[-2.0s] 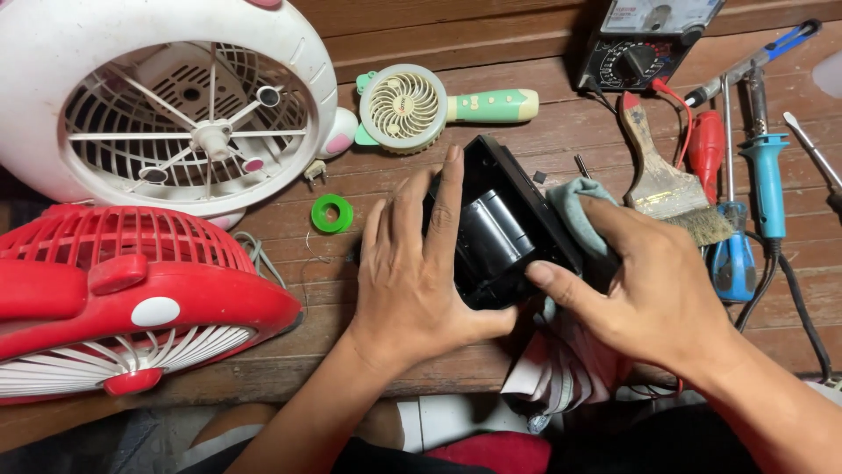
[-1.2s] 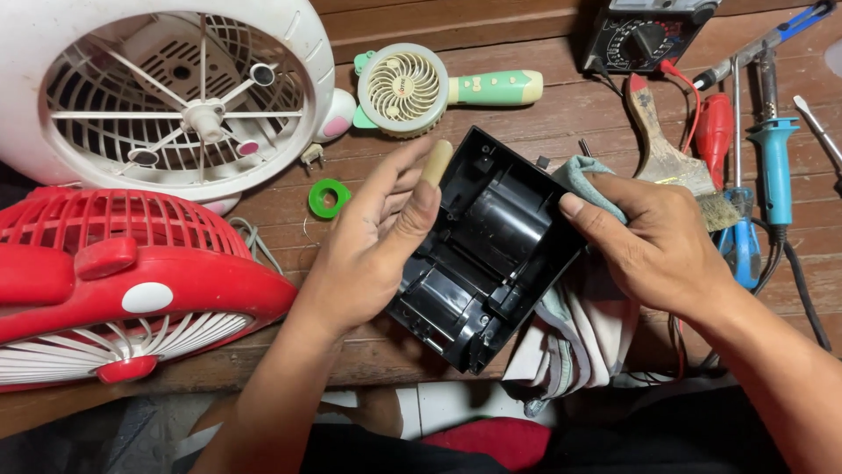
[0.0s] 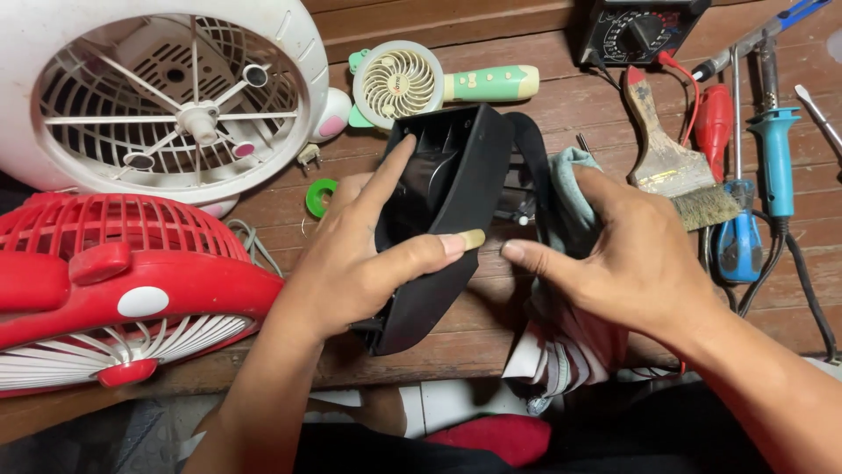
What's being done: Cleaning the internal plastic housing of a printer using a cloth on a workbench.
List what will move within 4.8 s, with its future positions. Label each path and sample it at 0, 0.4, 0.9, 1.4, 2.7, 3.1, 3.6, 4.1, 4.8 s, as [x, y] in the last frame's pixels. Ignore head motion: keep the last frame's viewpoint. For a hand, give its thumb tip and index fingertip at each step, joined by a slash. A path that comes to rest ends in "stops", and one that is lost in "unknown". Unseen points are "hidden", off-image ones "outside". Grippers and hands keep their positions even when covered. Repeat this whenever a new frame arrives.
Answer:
black plastic printer housing with hinged lid: [437, 224] [443, 226] [470, 272] [478, 314] [462, 301] [476, 305] [464, 303] [465, 312] [459, 310]
light blue and pink striped cloth: [568, 296] [584, 288] [599, 290] [575, 304] [505, 281] [511, 247] [506, 289] [512, 277] [514, 304]
left hand: [444, 239]/[406, 141] [400, 225]/[448, 218] [442, 210]/[449, 180] [482, 222]/[485, 196] [459, 209]/[447, 174] [470, 210]/[463, 182] [467, 205]/[448, 169] [486, 217]/[472, 184] [482, 214]/[470, 181]
right hand: [513, 248]/[555, 215] [581, 189]/[618, 209] [558, 188]/[639, 215] [515, 235]/[554, 202] [509, 307]/[540, 314] [510, 269]/[522, 256] [515, 320]/[555, 321] [519, 299]/[503, 276] [523, 327]/[547, 331]

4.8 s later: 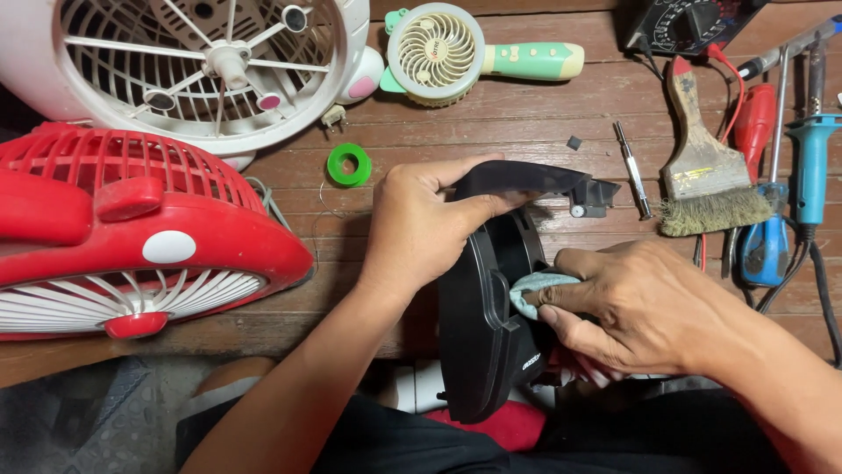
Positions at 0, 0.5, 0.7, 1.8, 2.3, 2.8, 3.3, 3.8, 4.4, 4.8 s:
black plastic printer housing with hinged lid: [489, 290] [491, 257] [495, 244] [497, 249] [507, 261] [505, 262] [505, 254] [503, 266] [509, 264] [502, 266]
light blue and pink striped cloth: [539, 290] [576, 328] [585, 327] [597, 336] [642, 310] [639, 273] [603, 292] [579, 319] [581, 325] [550, 276]
left hand: [525, 193]/[513, 158] [509, 159]/[504, 125] [510, 150]/[504, 120] [510, 156]/[506, 116] [520, 166]/[508, 131] [502, 172]/[501, 134] [504, 159]/[494, 126] [503, 168]/[488, 134] [512, 167]/[492, 131] [504, 171]/[483, 135]
right hand: [549, 313]/[570, 319] [526, 254]/[523, 240] [530, 251]/[529, 241] [526, 260]/[536, 258] [624, 321]/[618, 234] [661, 231]/[637, 223] [587, 275]/[553, 268] [568, 300]/[568, 331] [540, 230]/[523, 214] [551, 318]/[554, 305]

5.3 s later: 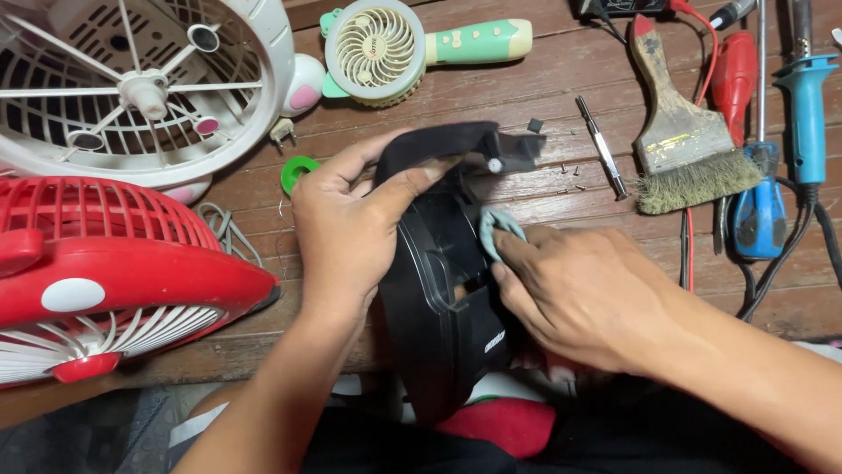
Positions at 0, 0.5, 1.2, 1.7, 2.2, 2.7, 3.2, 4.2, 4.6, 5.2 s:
black plastic printer housing with hinged lid: [447, 270] [443, 268] [477, 211] [488, 199] [467, 155] [462, 153] [488, 154] [444, 122] [450, 130] [458, 134]
light blue and pink striped cloth: [500, 234] [563, 312] [594, 320] [616, 310] [613, 265] [546, 291] [528, 302] [480, 232] [442, 255] [453, 240]
left hand: [437, 166]/[414, 133] [422, 165]/[407, 126] [404, 153]/[395, 88] [403, 165]/[427, 118] [387, 174]/[393, 149] [385, 183]/[396, 136] [404, 203]/[386, 153] [394, 192]/[341, 135] [404, 203]/[344, 148] [399, 197]/[360, 143]
right hand: [500, 273]/[514, 263] [518, 284]/[565, 294] [554, 222]/[580, 247] [575, 220]/[622, 234] [624, 212]/[602, 171] [542, 278]/[573, 307] [489, 235]/[497, 293] [473, 284]/[491, 274] [464, 306]/[456, 283] [493, 297]/[476, 273]

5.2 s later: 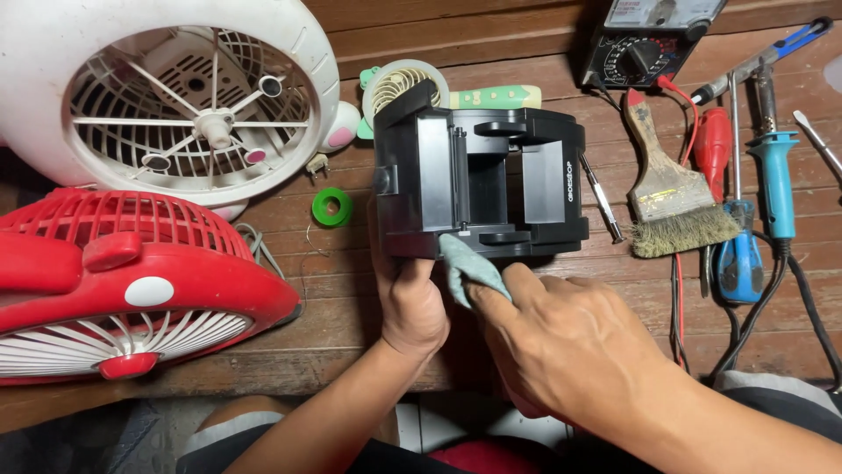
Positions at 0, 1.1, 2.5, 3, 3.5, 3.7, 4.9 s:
black plastic printer housing with hinged lid: [480, 178] [472, 193] [491, 177] [487, 181] [453, 197] [459, 202] [454, 194]
light blue and pink striped cloth: [471, 270] [568, 322] [562, 339] [572, 320] [578, 283] [570, 295] [519, 272]
left hand: [426, 229]/[393, 181] [418, 185]/[429, 189] [441, 201]/[437, 179] [427, 200]/[430, 202] [395, 164]/[404, 185] [407, 174]/[420, 193] [412, 230]/[402, 194]
right hand: [506, 323]/[491, 300] [540, 266]/[524, 234] [537, 245]/[532, 221] [551, 267]/[539, 241] [599, 224]/[576, 195] [570, 247]/[556, 211] [476, 306]/[495, 247]

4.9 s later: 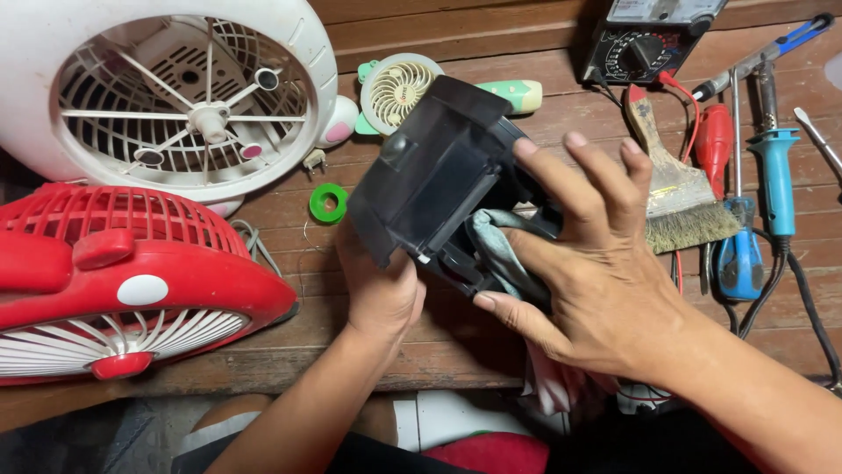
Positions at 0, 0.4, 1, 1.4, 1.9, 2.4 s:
black plastic printer housing with hinged lid: [454, 191] [460, 180] [529, 160] [482, 231] [478, 258] [484, 211]
light blue and pink striped cloth: [520, 270] [537, 267] [598, 291] [577, 327] [573, 350] [563, 300]
left hand: [411, 227]/[401, 191] [395, 201]/[382, 155] [417, 265]/[436, 200] [359, 138]/[464, 146] [397, 194]/[464, 238] [406, 221]/[460, 210]
right hand: [477, 305]/[496, 245] [505, 291]/[529, 202] [579, 280]/[615, 198] [590, 252]/[572, 262] [555, 275]/[530, 275] [571, 231]/[556, 230]

